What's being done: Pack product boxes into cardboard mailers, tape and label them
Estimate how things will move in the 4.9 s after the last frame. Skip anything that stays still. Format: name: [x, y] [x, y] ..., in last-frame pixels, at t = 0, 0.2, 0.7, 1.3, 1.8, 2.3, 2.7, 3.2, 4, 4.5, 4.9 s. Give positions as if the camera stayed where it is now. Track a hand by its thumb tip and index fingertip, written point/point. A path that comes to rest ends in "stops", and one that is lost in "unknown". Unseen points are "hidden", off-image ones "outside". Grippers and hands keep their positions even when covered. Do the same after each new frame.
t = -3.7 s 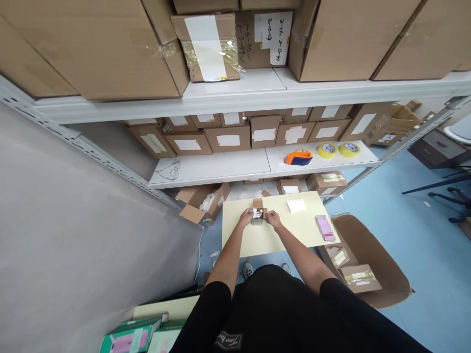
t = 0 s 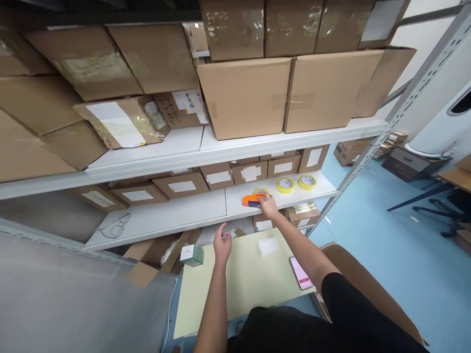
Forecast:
orange and blue tape dispenser: [255, 199] [257, 207] [266, 264] [278, 275] [287, 276] stops
left hand: [228, 235]/[226, 224] [225, 240]/[223, 229] [212, 268]/[212, 257] [223, 285]/[223, 274] outside outside unknown
right hand: [259, 205]/[256, 200] [260, 216]/[258, 213] [269, 275]/[267, 272] [271, 267]/[270, 261] [208, 299]/[203, 285] outside unknown

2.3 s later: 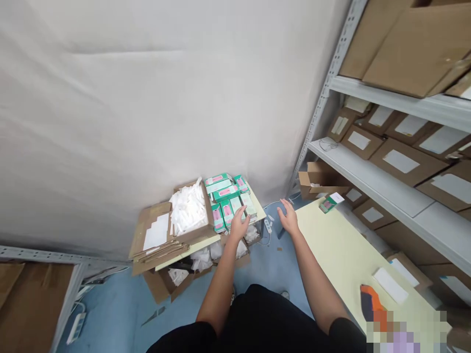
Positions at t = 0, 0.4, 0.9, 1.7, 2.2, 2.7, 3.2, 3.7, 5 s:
brown cardboard mailer with white labels: [155, 230] [155, 230] [155, 230] [156, 237] [152, 234] [146, 236] [150, 237] [156, 239] [137, 237]
left hand: [247, 216]/[247, 206] [191, 220]/[191, 211] [146, 236]/[145, 230] [138, 248]/[138, 247] [135, 244]/[132, 245] [135, 246]/[133, 245] [133, 246]/[133, 246] [137, 251]/[138, 247] [111, 256]/[127, 245]
right hand: [279, 208]/[279, 200] [222, 206]/[223, 198] [162, 218]/[163, 209] [163, 244]/[163, 235] [162, 234]/[170, 225] [152, 238]/[154, 230] [163, 237]/[165, 236] [169, 241]/[176, 232] [145, 243]/[158, 227]

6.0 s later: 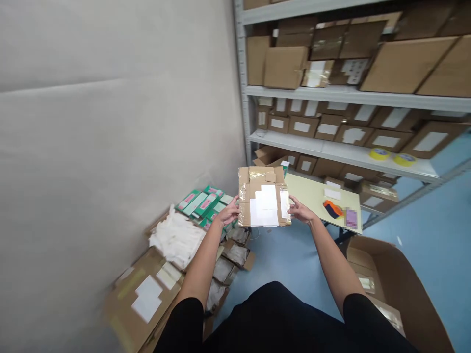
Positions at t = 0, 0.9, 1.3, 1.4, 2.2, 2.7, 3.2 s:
brown cardboard mailer with white labels: [263, 198] [303, 173] [301, 177] [302, 180] [306, 181] [306, 180] [302, 182]
left hand: [241, 212]/[242, 196] [288, 172]/[290, 167] [291, 174]/[291, 170] [293, 177]/[292, 173] [300, 174]/[296, 170] [299, 176]/[299, 173] [294, 182]/[291, 181]
right hand: [288, 212]/[285, 196] [318, 188]/[321, 181] [314, 189]/[315, 184] [314, 192]/[315, 188] [312, 193]/[310, 190] [316, 183]/[314, 184] [317, 181]/[314, 183]

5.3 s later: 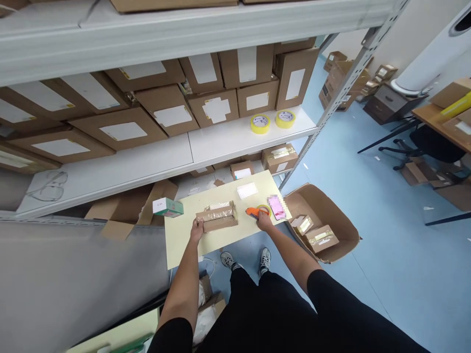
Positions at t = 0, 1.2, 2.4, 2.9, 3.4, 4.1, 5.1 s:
orange and blue tape dispenser: [257, 212] [216, 223] [219, 217] [218, 220] [218, 221] [240, 214] [254, 210]
left hand: [203, 217]/[201, 218] [200, 219]/[199, 216] [187, 223]/[190, 227] unknown
right hand: [257, 221]/[257, 214] [215, 230]/[218, 221] [217, 221]/[229, 219] [216, 223]/[228, 218] [217, 223]/[229, 218] [237, 217]/[248, 212] [252, 212]/[258, 212]

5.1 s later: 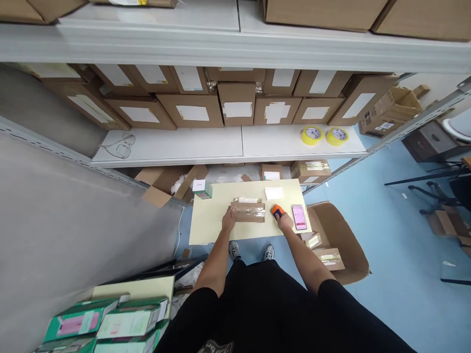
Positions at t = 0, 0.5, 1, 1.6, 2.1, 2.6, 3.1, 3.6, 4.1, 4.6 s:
left hand: [233, 208]/[230, 206] [233, 208]/[232, 207] [229, 204]/[229, 202] [237, 215]/[233, 204] [236, 223]/[234, 212] [233, 205]/[236, 211] [238, 216]/[238, 216] [239, 220]/[238, 208] [239, 221]/[239, 201] [241, 223]/[240, 218]
right hand: [276, 214]/[281, 216] [263, 213]/[261, 211] [266, 206]/[265, 206] [259, 213]/[261, 205] [266, 222]/[265, 209] [269, 205]/[264, 211] [255, 213]/[251, 202] [255, 205]/[252, 194] [269, 210]/[272, 200] [268, 211]/[265, 208]

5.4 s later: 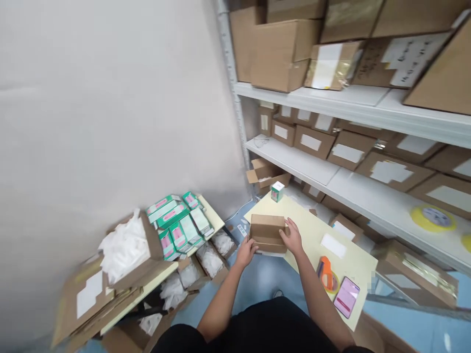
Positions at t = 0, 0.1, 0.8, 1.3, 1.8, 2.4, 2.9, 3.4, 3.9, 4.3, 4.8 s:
brown cardboard mailer with white labels: [268, 234] [257, 236] [151, 297] [138, 300] [135, 299] [135, 301] [131, 294] [174, 283] [266, 236] [295, 231] [294, 221]
slim white packet: hidden hidden hidden hidden hidden [129, 262] [136, 296] [178, 285] [268, 241] [296, 236] hidden
left hand: [256, 247]/[257, 245] [245, 251]/[246, 250] [140, 324]/[144, 320] [125, 330]/[129, 323] [121, 328]/[125, 323] [122, 328]/[126, 322] [130, 317]/[134, 313] [174, 309]/[176, 305] [256, 252]/[256, 250] [280, 239]/[280, 238] [279, 224]/[284, 215]
right hand: [281, 230]/[283, 220] [267, 230]/[269, 220] [142, 273]/[141, 261] [146, 262]/[145, 255] [141, 254]/[145, 249] [127, 258]/[132, 258] [140, 289]/[141, 275] [185, 270]/[181, 258] [287, 237]/[286, 227] [313, 238]/[316, 229] [291, 206]/[297, 201]

